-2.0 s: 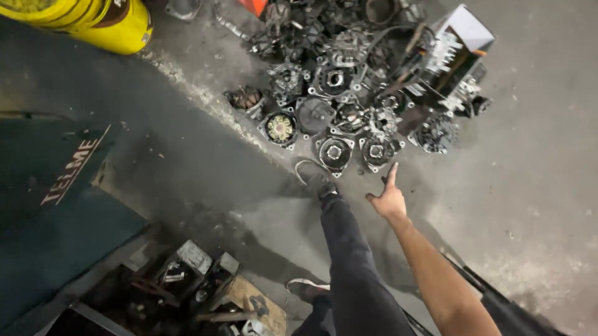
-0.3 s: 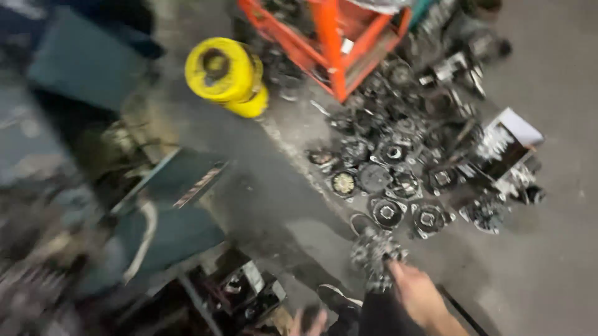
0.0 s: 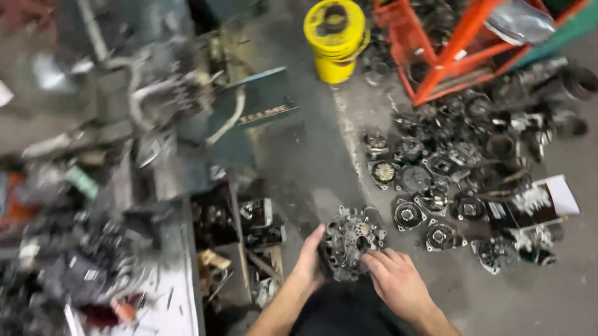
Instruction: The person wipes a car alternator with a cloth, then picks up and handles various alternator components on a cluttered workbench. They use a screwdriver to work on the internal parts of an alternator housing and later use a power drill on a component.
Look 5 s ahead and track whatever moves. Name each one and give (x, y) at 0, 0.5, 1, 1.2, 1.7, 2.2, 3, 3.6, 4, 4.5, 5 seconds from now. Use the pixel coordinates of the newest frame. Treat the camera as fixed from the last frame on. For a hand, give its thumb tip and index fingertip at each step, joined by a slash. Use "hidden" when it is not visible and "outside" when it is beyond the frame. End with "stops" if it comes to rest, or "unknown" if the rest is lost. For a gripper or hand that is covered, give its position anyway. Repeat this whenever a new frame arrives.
grey alternator housing with rectifier: (353, 243) (322, 309) (327, 318) (327, 320) (320, 326) (318, 327) outside outside outside outside outside
screwdriver with translucent red handle: (121, 308) (121, 308) (121, 308) (121, 308) (121, 308) (121, 308) (121, 308) (121, 308) (121, 308) outside outside
left hand: (323, 227)/(345, 230) (303, 272)/(315, 260) (310, 276)/(320, 255) (310, 277)/(322, 258) (308, 280)/(320, 262) (311, 290)/(319, 264) (275, 292)/(294, 273) outside outside outside outside
right hand: (373, 275)/(366, 257) (354, 326)/(347, 312) (351, 334)/(390, 248) outside/(372, 250) outside/(368, 255) outside/(368, 257) outside/(325, 276) outside outside outside outside

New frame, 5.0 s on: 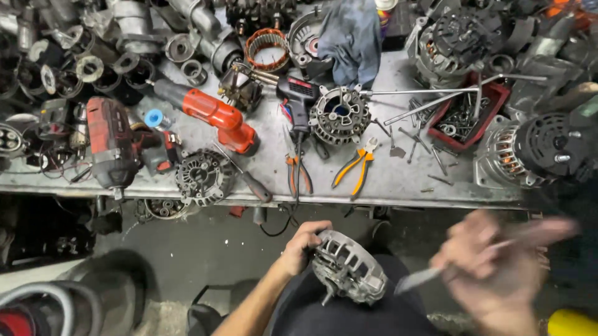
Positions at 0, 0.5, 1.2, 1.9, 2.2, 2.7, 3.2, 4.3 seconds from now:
grey alternator housing with rectifier: (349, 269) (356, 284) (352, 289) (362, 289) (362, 290) (359, 283) (360, 284) (293, 267)
screwdriver with translucent red handle: (495, 249) (509, 264) (471, 251) (469, 271) (472, 280) (488, 289) (473, 255) (388, 149)
left hand: (318, 244)/(326, 246) (334, 260)/(336, 265) (334, 255)/(325, 258) (350, 256)/(343, 269) (354, 258)/(345, 269) (346, 253)/(347, 254) (348, 250)/(341, 264) (276, 283)/(274, 271)
right hand: (561, 222)/(495, 243) (501, 258)/(467, 273) (444, 247)/(416, 266) (428, 254)/(416, 276) (428, 261)/(417, 283) (456, 267)/(435, 292) (438, 245)/(422, 273) (257, 197)/(262, 171)

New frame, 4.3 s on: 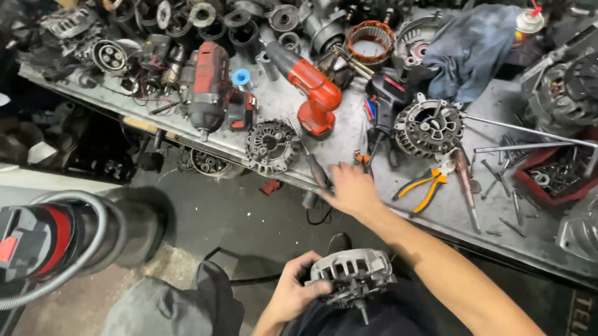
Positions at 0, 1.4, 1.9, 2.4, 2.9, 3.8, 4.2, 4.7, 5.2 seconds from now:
grey alternator housing with rectifier: (352, 277) (392, 313) (394, 314) stops
long screwdriver with black and red handle: (311, 161) outside outside outside outside outside outside stops
left hand: (333, 288)/(328, 274) (404, 267)/(400, 266) (415, 276)/(405, 274) (419, 281)/(413, 278) stops
right hand: (321, 193)/(334, 169) (463, 328)/(464, 316) (430, 318)/(447, 324) (423, 321)/outside (432, 318)/outside (431, 310)/(457, 329) (428, 320)/outside (429, 319)/(460, 335) (430, 320)/(456, 333)

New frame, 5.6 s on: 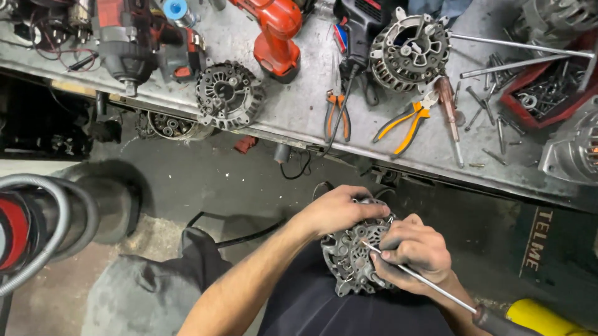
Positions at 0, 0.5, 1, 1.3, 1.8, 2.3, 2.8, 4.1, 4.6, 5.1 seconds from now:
grey alternator housing with rectifier: (361, 249) (361, 252) (361, 254) (360, 253) (360, 252) (360, 248) (359, 251) (367, 251) (369, 254) (372, 256)
long screwdriver with black and red handle: (450, 296) (449, 300) (451, 299) (456, 292) (463, 292) (472, 290) (457, 295) (476, 290) (485, 281) (494, 286)
left hand: (384, 213)/(377, 216) (384, 215)/(378, 218) (384, 215)/(377, 215) (383, 215)/(374, 216) (383, 212)/(373, 215) (383, 212)/(373, 212) (382, 212)/(373, 213) (396, 214)/(390, 215) (397, 219)/(389, 220) (401, 219)/(393, 221)
right hand: (371, 256)/(397, 261) (374, 258)/(402, 265) (374, 259)/(400, 263) (375, 249)/(402, 255) (375, 253)/(403, 260) (375, 251)/(402, 256) (370, 256)/(397, 260) (378, 269)/(400, 265) (387, 273)/(409, 267) (399, 271)/(399, 255)

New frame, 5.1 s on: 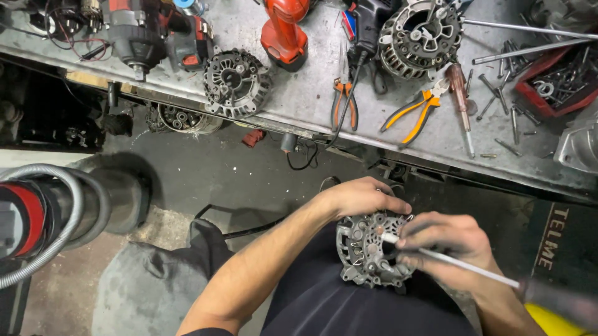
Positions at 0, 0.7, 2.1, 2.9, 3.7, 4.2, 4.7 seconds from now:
grey alternator housing with rectifier: (376, 248) (374, 249) (373, 249) (372, 250) (339, 138) (370, 157) (366, 182)
long screwdriver with black and red handle: (500, 278) (495, 261) (489, 266) (482, 272) (466, 183) (449, 112) (438, 103)
left hand: (405, 211)/(398, 213) (403, 210)/(391, 210) (400, 210)/(395, 213) (400, 215)/(395, 216) (338, 82)/(339, 92) (344, 116)/(349, 119) (334, 153)/(354, 157)
right hand: (402, 262)/(403, 246) (390, 243)/(427, 256) (395, 231)/(430, 252) (388, 240)/(423, 258) (443, 202)/(443, 213) (454, 129)/(471, 141) (456, 142)/(490, 129)

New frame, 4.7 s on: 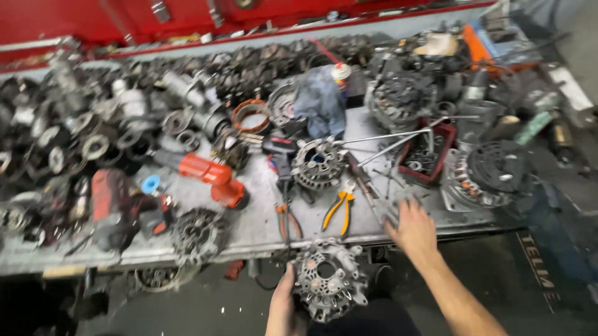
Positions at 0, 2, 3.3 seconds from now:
left hand: (293, 264)/(311, 260) (544, 263)/(528, 249) (344, 304)/(345, 296)

